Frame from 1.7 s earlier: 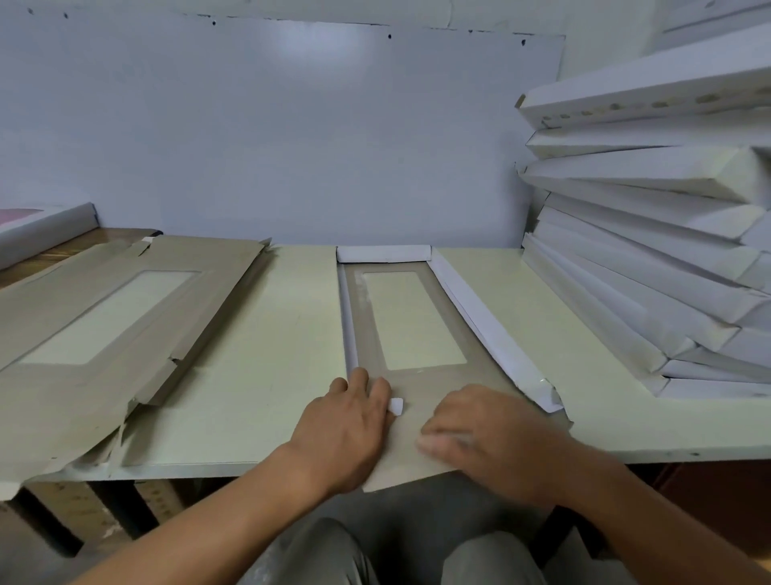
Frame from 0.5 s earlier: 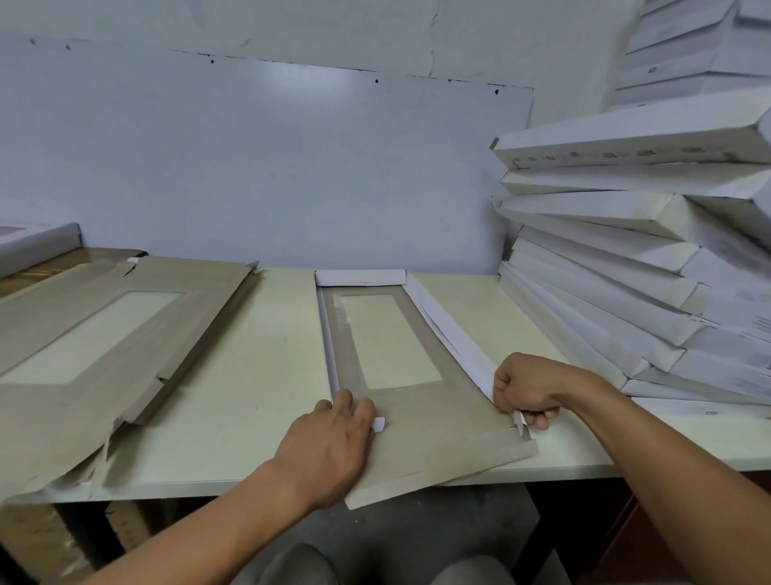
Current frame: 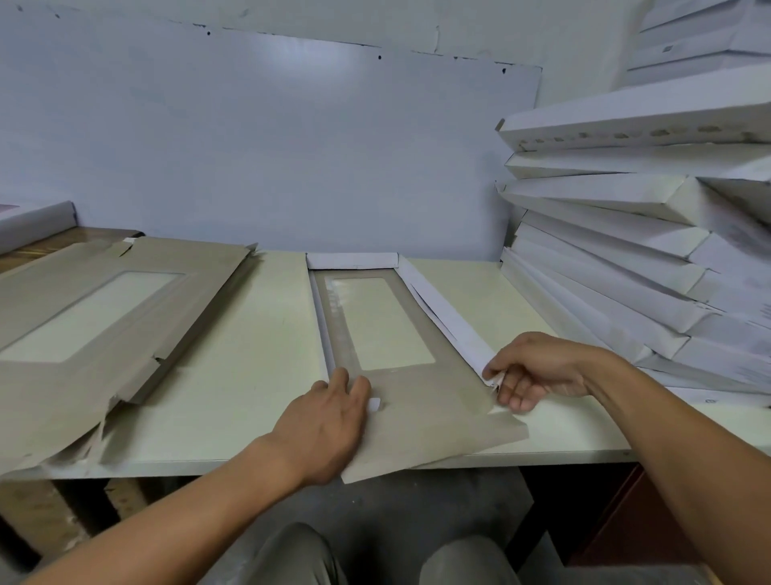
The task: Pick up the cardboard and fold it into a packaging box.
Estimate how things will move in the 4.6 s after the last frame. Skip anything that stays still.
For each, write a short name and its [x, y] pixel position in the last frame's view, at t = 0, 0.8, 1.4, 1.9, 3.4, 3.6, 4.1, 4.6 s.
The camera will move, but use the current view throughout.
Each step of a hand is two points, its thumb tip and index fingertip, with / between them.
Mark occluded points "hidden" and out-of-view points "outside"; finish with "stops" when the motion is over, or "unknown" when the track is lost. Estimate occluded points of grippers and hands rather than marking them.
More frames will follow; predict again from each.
left hand: [364, 409]/[354, 403] [366, 402]/[355, 394] [347, 395]/[340, 391] [361, 513]/[356, 424] [355, 378]/[345, 387] [374, 383]/[341, 410] [361, 417]/[343, 433] [365, 418]/[348, 436]
right hand: [490, 373]/[491, 386] [494, 324]/[496, 338] [483, 394]/[490, 386] [495, 407]/[495, 414] [458, 404]/[459, 414] [460, 399]/[451, 409] [464, 411]/[440, 407] [442, 436]/[437, 409]

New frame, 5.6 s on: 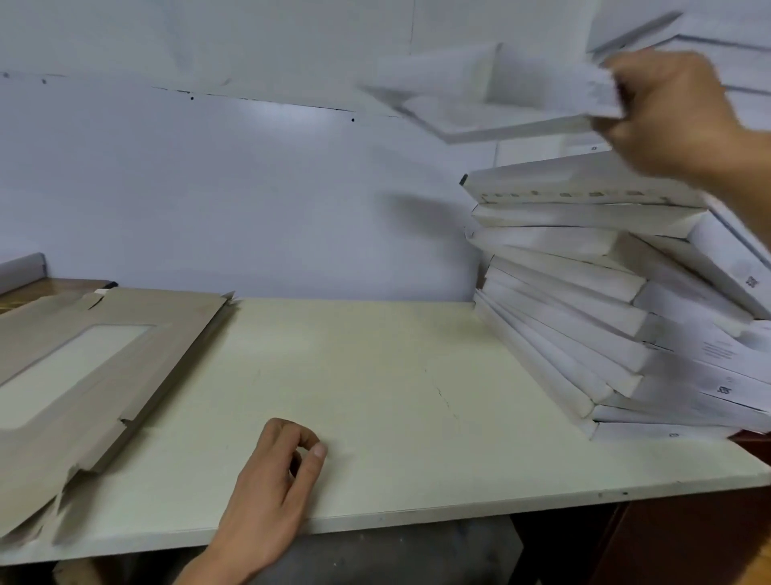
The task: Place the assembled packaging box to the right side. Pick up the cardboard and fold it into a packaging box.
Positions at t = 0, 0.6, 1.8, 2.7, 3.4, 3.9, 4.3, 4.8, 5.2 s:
white windowed cardboard box: [512, 94] [606, 76] [611, 144] stops
white windowed cardboard box: [66, 376] [66, 376] hidden [221, 389] [345, 412] [353, 408] stops
right hand: [593, 114]/[596, 101] [769, 105]/outside unknown

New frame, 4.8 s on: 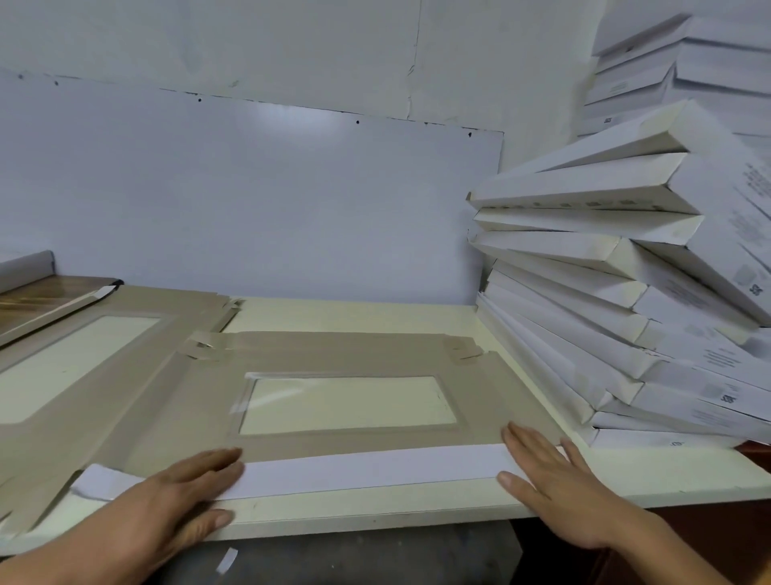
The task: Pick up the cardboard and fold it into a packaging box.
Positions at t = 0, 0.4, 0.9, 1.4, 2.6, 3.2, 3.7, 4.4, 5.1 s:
white windowed cardboard box: [345, 406] [346, 404] [352, 398] [349, 404] [357, 407] [349, 407] [353, 403] [362, 407] [362, 410]
left hand: [226, 509]/[242, 449] [246, 464]/[234, 480] [344, 432]/[339, 400] [214, 413]/[215, 372] [199, 469]/[238, 463] [324, 488]/[331, 416] [215, 470]/[231, 423] [259, 417]/[265, 410] [245, 407]/[246, 362]
right hand: [503, 472]/[501, 427] [440, 457]/[433, 460] [350, 433]/[348, 402] [480, 443]/[479, 437] [491, 419]/[441, 405] [323, 461]/[328, 450] [477, 435]/[469, 398] [359, 424]/[365, 436] [487, 456]/[521, 456]

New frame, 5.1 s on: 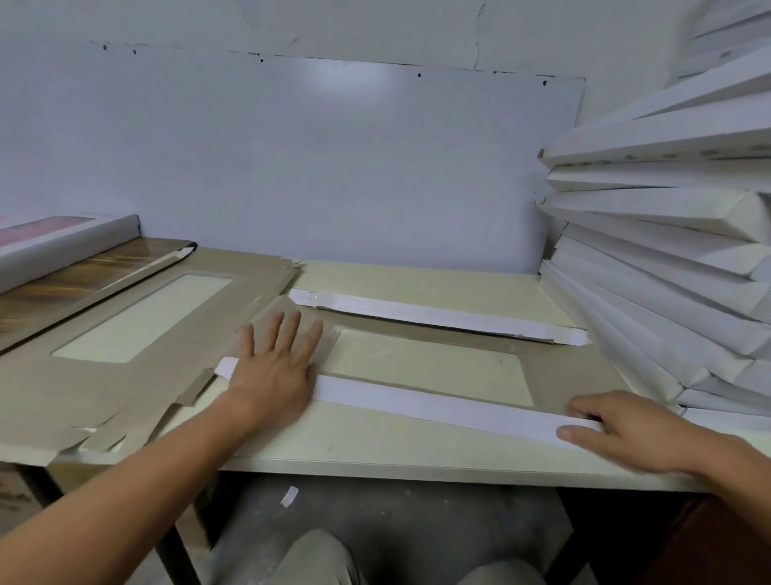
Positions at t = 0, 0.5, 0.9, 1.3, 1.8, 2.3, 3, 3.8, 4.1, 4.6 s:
white windowed cardboard box: [428, 369] [413, 342] [420, 336] [423, 338] [424, 340] [422, 337] [422, 336] [410, 354] [445, 339] [442, 345]
left hand: [315, 359]/[315, 317] [470, 495]/[449, 384] [395, 452]/[381, 423] [372, 400]/[377, 386] [375, 413]/[351, 422] [388, 399]/[386, 388] [410, 403]/[428, 393] [276, 314]/[305, 283] [456, 476]/[476, 493] [434, 436]/[422, 427]

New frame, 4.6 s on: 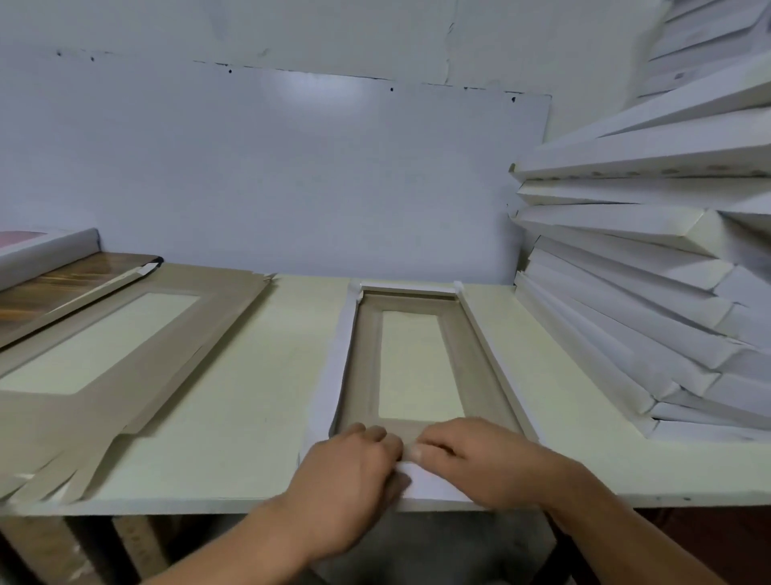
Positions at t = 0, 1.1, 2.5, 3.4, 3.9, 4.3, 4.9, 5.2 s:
white windowed cardboard box: [417, 368] [411, 376] [405, 373] [424, 396] [422, 404] [422, 401] stops
left hand: [410, 467]/[398, 457] [354, 456]/[346, 463] [277, 569]/[322, 424] [279, 513]/[296, 491] [292, 479]/[303, 481] [335, 466]/[317, 472] [342, 467]/[327, 478] [344, 467]/[331, 478]
right hand: [409, 442]/[432, 469] [468, 477]/[461, 484] [355, 463]/[367, 447] [362, 527]/[385, 507] [430, 573]/outside [478, 469]/[477, 505] [510, 444]/[501, 395] [519, 460]/[501, 441]

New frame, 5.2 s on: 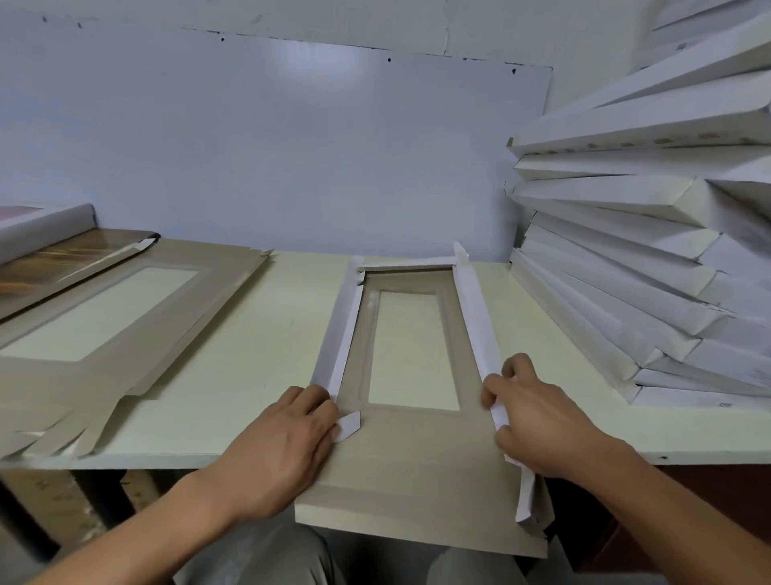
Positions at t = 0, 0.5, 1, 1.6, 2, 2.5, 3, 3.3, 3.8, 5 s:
white windowed cardboard box: [412, 362] [413, 364] [410, 357] [407, 352] [408, 349] [406, 349] [396, 347] [377, 357] [377, 360] [411, 336]
left hand: [339, 423]/[327, 436] [341, 425]/[319, 435] [331, 432]/[331, 439] [350, 420]/[339, 435] [348, 392]/[340, 405] [347, 391]/[343, 401] [394, 436]/[402, 429] [334, 460]/[352, 456] [206, 378]/[231, 392] [354, 437]/[356, 429]
right hand: [506, 420]/[490, 404] [527, 479]/[513, 479] [499, 440]/[509, 445] [540, 471]/[496, 440] [503, 398]/[535, 414] [468, 418]/[479, 416] [437, 429]/[457, 449] [426, 483]/[416, 442] [472, 397]/[479, 394] [408, 442]/[421, 427]

